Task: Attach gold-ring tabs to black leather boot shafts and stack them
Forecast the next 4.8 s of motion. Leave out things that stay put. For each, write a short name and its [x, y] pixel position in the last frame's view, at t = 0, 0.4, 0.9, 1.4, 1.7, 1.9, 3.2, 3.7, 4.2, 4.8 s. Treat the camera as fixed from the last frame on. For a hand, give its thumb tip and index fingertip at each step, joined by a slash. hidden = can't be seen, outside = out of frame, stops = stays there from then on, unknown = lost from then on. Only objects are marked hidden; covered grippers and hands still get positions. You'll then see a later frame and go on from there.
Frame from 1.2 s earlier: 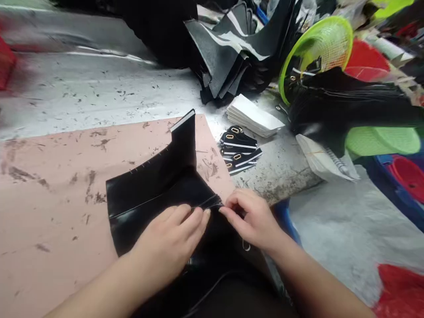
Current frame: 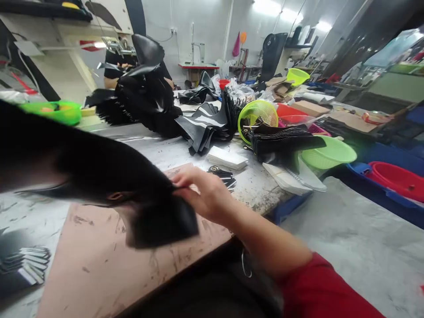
black leather boot shaft: [113, 181] [165, 239] [162, 238] [150, 276] [150, 276] [150, 276] [129, 296] [120, 310] outside outside
white rectangular reinforcement patch: [227, 155] [227, 155] [224, 159] [240, 188] [167, 247] [166, 241] [146, 260] [143, 268] [137, 276] [144, 264]
right hand: [176, 192]/[180, 192] [218, 164]/[216, 165] [236, 160]/[235, 159] [238, 179]/[234, 173] [183, 234]/[184, 235] [193, 223]/[188, 219] [166, 249]/[162, 251] [159, 252]/[149, 256] [146, 261]/[147, 262] [179, 262]/[162, 263]

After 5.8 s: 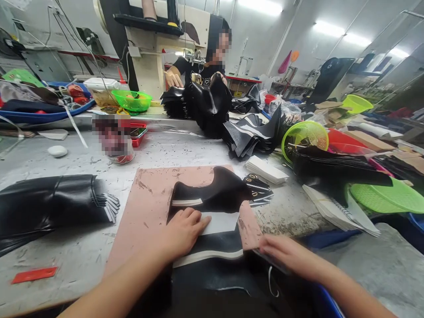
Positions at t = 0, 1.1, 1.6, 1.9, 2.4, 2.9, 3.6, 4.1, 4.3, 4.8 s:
black leather boot shaft: [209, 238] [258, 113] hidden hidden hidden hidden hidden hidden hidden hidden
black leather panel with taped edge: [50, 205] [50, 205] [50, 205] [48, 218] [195, 204] [209, 213] [210, 207] [209, 212] stops
thin white tape backing strip: hidden hidden hidden hidden [181, 250] [207, 243] [187, 235] [190, 242] [233, 236] [231, 234]
left hand: [196, 228]/[210, 219] [162, 196]/[165, 193] [56, 215]/[56, 206] outside [182, 235]/[177, 229] [181, 238]/[174, 238] [178, 231]/[174, 227] [190, 236]/[179, 234] [188, 239]/[177, 236] [184, 242]/[174, 238]
right hand: [259, 243]/[259, 251] [267, 113]/[270, 113] unknown

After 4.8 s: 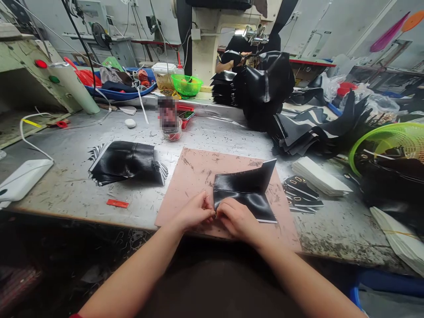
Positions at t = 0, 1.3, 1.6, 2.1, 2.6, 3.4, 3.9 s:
black leather panel with taped edge: [242, 193] [245, 185] [265, 182] [265, 182] [265, 182] [255, 181] [256, 181]
black tab with gold ring: hidden [317, 184] [333, 208] [314, 216] [304, 208] [280, 206] [281, 206]
left hand: [217, 213]/[209, 206] [266, 227]/[263, 204] [304, 213]/[296, 210] [292, 215]/[297, 222] [279, 196]/[273, 195] [268, 207]/[265, 209] [271, 205]/[266, 206]
right hand: [221, 214]/[219, 219] [326, 191]/[326, 192] [324, 208]/[313, 201] [309, 214]/[302, 217] [352, 238]/[344, 246] [315, 213]/[306, 216] [305, 220]/[301, 223]

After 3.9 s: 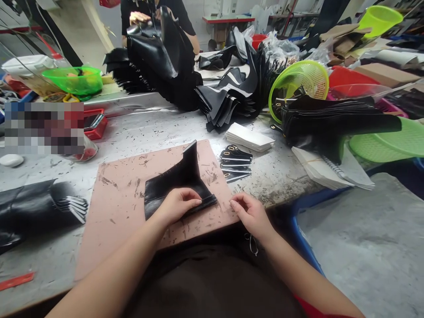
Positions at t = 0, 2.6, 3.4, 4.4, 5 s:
black leather panel with taped edge: [176, 185] [165, 204] [163, 202] [168, 199] [176, 196]
black tab with gold ring: [204, 202] [185, 217] [187, 214] [189, 213] [193, 210]
large black leather boot panel: hidden hidden [189, 261] [188, 260] [203, 252]
left hand: [202, 201]/[200, 203] [137, 252]/[143, 245] [136, 269]/[149, 260] [141, 260]/[156, 245] [172, 243]/[184, 232]

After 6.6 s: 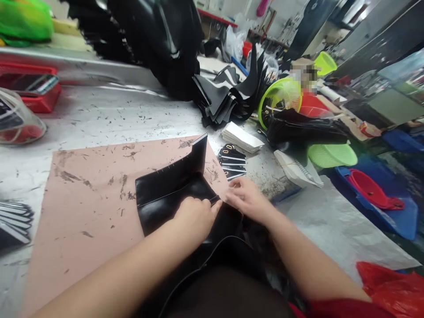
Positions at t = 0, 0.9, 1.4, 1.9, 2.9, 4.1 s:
black leather panel with taped edge: [174, 188] [176, 190] [178, 191] [178, 179] [178, 186] [174, 190]
large black leather boot panel: [215, 238] [201, 251] [189, 262] [187, 266] [185, 270] [180, 287]
white rectangular reinforcement patch: [242, 136] [240, 136] [263, 159] [180, 212] [187, 214] [177, 225]
right hand: [227, 193]/[227, 198] [253, 141]/[250, 137] [267, 148]/[261, 140] [204, 197]/[200, 194] [201, 217]/[189, 209] [205, 214]/[205, 219]

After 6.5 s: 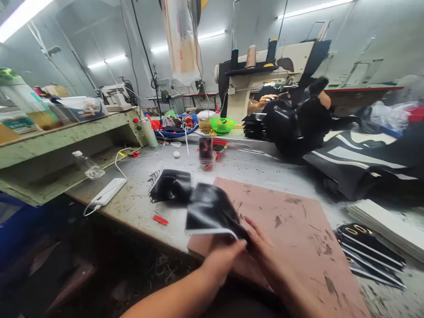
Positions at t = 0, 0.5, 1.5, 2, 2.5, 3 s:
black leather panel with taped edge: [212, 212] [289, 234] [285, 232] [280, 226] [310, 257] [315, 258]
thin white tape backing strip: [212, 231] [287, 261] [313, 271] [374, 288] hidden hidden
left hand: [244, 236]/[239, 225] [260, 240]/[253, 240] [258, 244]/[253, 241] [256, 242]/[260, 231] [300, 272]/[307, 265] [305, 246]/[323, 236]
right hand: [248, 230]/[242, 218] [316, 246]/[313, 233] [261, 247]/[256, 252] outside outside [393, 239]/[379, 229]

